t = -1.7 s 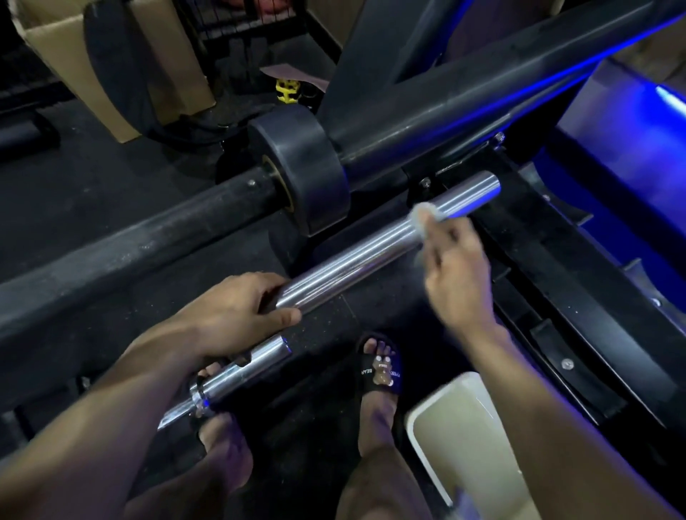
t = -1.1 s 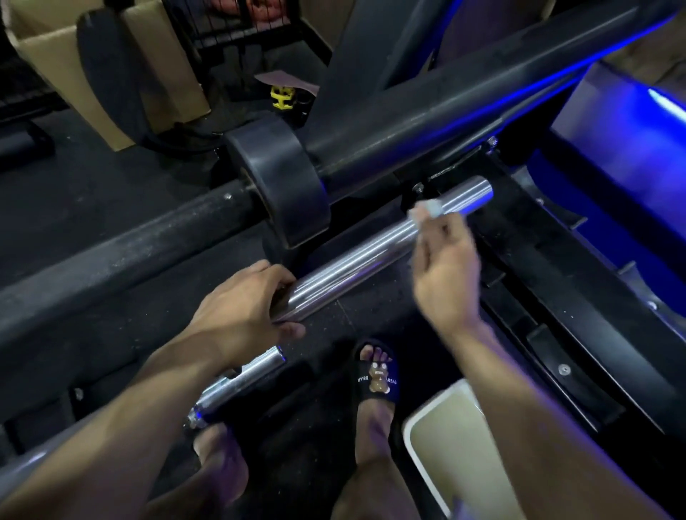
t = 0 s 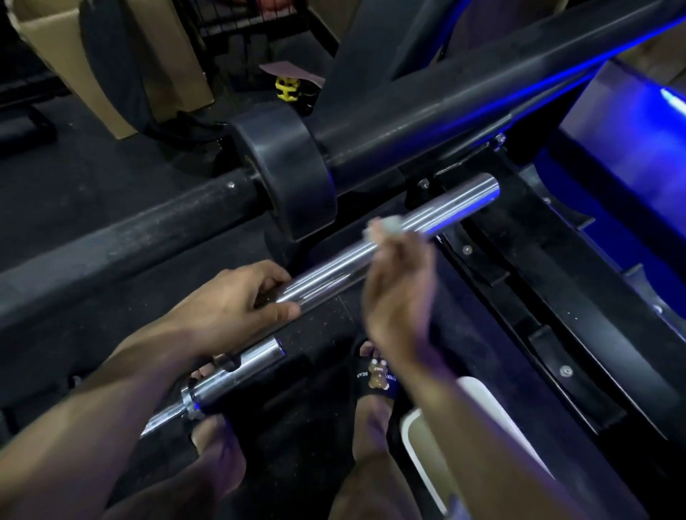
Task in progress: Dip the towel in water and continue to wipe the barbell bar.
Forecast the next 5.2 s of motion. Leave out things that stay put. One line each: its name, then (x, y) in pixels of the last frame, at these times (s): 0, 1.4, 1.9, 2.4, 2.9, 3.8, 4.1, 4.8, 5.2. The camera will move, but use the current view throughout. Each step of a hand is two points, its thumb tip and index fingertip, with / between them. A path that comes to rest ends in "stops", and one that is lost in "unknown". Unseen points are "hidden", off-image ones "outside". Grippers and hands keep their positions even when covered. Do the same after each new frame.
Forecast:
small pale grey-green towel: (387, 226) (416, 221) (434, 214) (462, 227) (499, 200) (412, 208) (475, 172) (438, 184) (373, 226)
left hand: (302, 308)/(294, 283) (319, 263)/(322, 256) (333, 304)/(320, 260) (333, 299)/(319, 259) (333, 299)/(321, 266) (332, 294)/(325, 267) (344, 285)/(323, 265) (359, 266)/(335, 265) (346, 293)/(324, 275)
right hand: (379, 260)/(372, 232) (414, 243)/(402, 212) (439, 247)/(419, 208) (478, 221)/(472, 182) (508, 188)/(513, 171) (430, 219)/(411, 196) (487, 192)/(470, 163) (416, 224)/(410, 204) (345, 285)/(339, 246)

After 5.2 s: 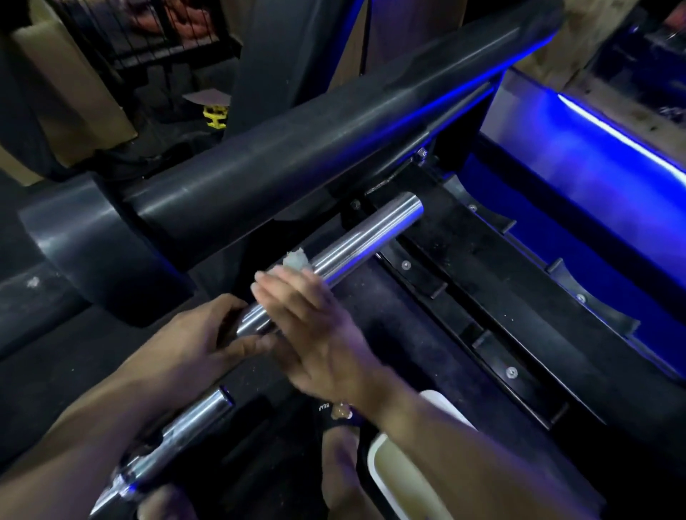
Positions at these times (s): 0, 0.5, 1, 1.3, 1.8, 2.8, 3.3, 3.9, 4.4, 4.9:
small pale grey-green towel: (296, 262) (319, 244) (326, 250) (416, 189) (430, 196) (424, 196) (396, 207) (303, 275) (255, 300) (138, 506)
left hand: (271, 341)/(251, 321) (254, 318)/(261, 313) (258, 329)/(257, 312) (261, 348)/(244, 315) (255, 335)/(250, 309) (234, 355)/(219, 335) (219, 373)/(203, 346) (190, 386)/(169, 373) (179, 373)/(179, 371) outside/(122, 464)
right hand: (273, 330)/(262, 289) (286, 294)/(285, 258) (284, 321)/(298, 260) (371, 208)/(394, 183) (385, 215)/(409, 193) (391, 216)/(420, 188) (359, 241)/(387, 207) (241, 336)/(251, 280) (247, 343)/(211, 317) (172, 460)/(123, 419)

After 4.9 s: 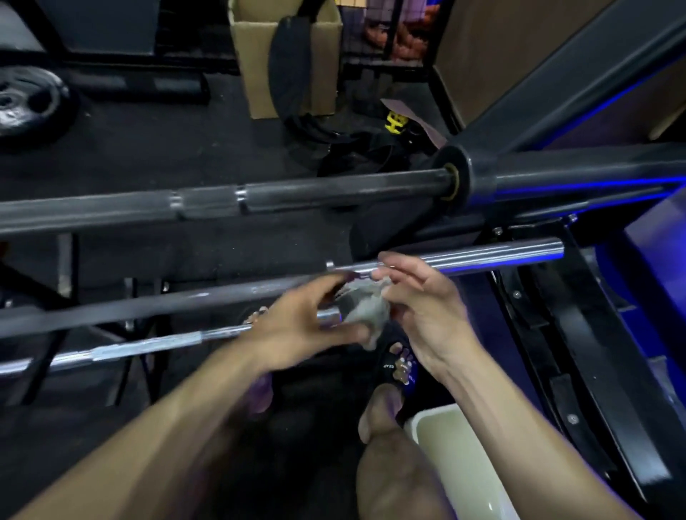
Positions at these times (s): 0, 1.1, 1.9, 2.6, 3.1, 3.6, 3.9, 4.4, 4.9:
small pale grey-green towel: (366, 308) hidden (114, 446) (196, 295) (194, 295) (201, 279) (205, 294) (196, 285) (189, 295)

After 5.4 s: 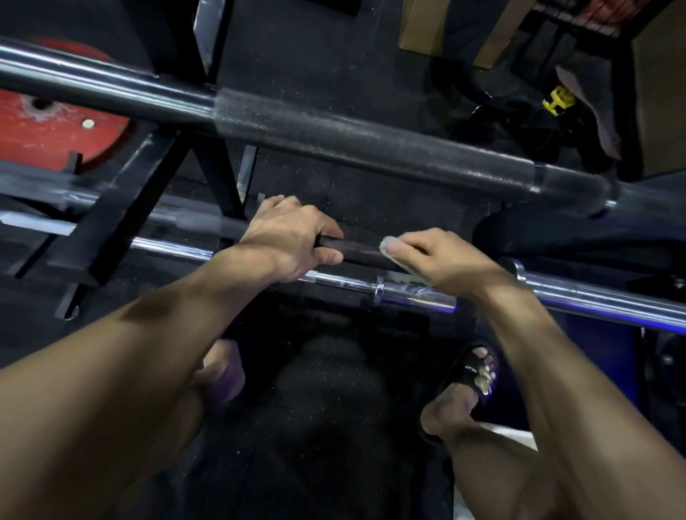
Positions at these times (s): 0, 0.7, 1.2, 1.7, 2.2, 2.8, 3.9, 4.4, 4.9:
small pale grey-green towel: (391, 251) (352, 239) (375, 250) (369, 244) (359, 239) (355, 248) (415, 216) (361, 228) (361, 231)
left hand: (346, 247)/(343, 232) (344, 249)/(336, 238) (344, 250)/(336, 209) (344, 252)/(338, 211) (344, 251)/(339, 208) stops
right hand: (380, 240)/(390, 265) (345, 239)/(344, 245) (356, 246)/(362, 256) (358, 242)/(362, 253) (356, 242)/(348, 242) (361, 237)/(348, 242) (427, 194)/(410, 231) (370, 227)/(383, 252) (368, 233)/(377, 252)

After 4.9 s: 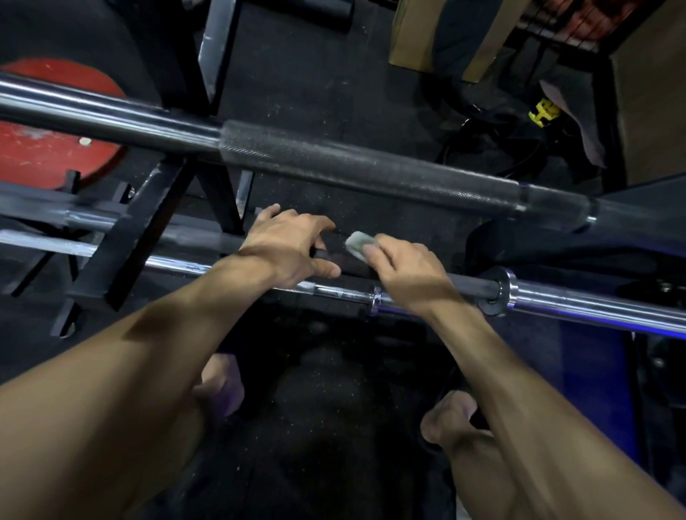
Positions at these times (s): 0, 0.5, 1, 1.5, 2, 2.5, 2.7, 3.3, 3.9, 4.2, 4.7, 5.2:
small pale grey-green towel: (359, 244) (420, 255) (376, 251) (317, 257) (321, 263) (333, 267) (330, 251) (326, 247) (350, 270) (334, 267) (205, 267) (165, 240)
left hand: (342, 265)/(335, 218) (344, 262)/(339, 224) (283, 214)/(306, 201) (182, 227)/(215, 225) (174, 231)/(223, 221) (169, 221)/(172, 229) (168, 214)/(165, 229) (169, 214)/(171, 227) (151, 291)/(196, 279) (106, 333)/(152, 309) (67, 308)/(71, 321) (59, 280)/(88, 286)
right hand: (366, 247)/(375, 264) (433, 261)/(432, 272) (386, 266)/(377, 260) (340, 288)/(331, 246) (332, 277)/(340, 238) (333, 254)/(330, 252) (339, 233)/(333, 258) (337, 230)/(330, 254) (359, 278)/(365, 246) (342, 283)/(355, 244) (215, 251)/(213, 247) (182, 242)/(191, 206)

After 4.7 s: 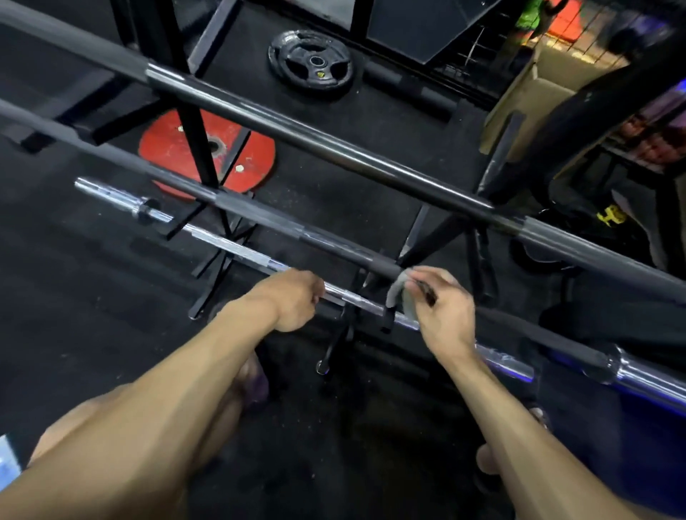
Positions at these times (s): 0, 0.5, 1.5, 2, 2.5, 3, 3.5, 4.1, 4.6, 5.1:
small pale grey-green towel: (401, 291) (354, 264) (337, 254) (329, 249) (309, 242) (289, 235) (294, 222) (297, 219) (301, 233) (302, 228)
left hand: (308, 298)/(314, 308) (302, 278)/(311, 286) (252, 237)/(263, 244) (244, 228)/(246, 241) (246, 222)/(256, 228) (245, 224)/(254, 229) (253, 226)/(258, 235) (256, 234)/(267, 238) (270, 221)/(275, 198) (286, 233)/(293, 216)
right hand: (414, 281)/(410, 278) (370, 268)/(379, 244) (340, 255)/(352, 252) (336, 240)/(338, 216) (315, 230)/(323, 210) (287, 229)/(299, 218) (304, 207)/(300, 222) (303, 208)/(307, 228) (299, 227)/(293, 239) (297, 219)/(307, 232)

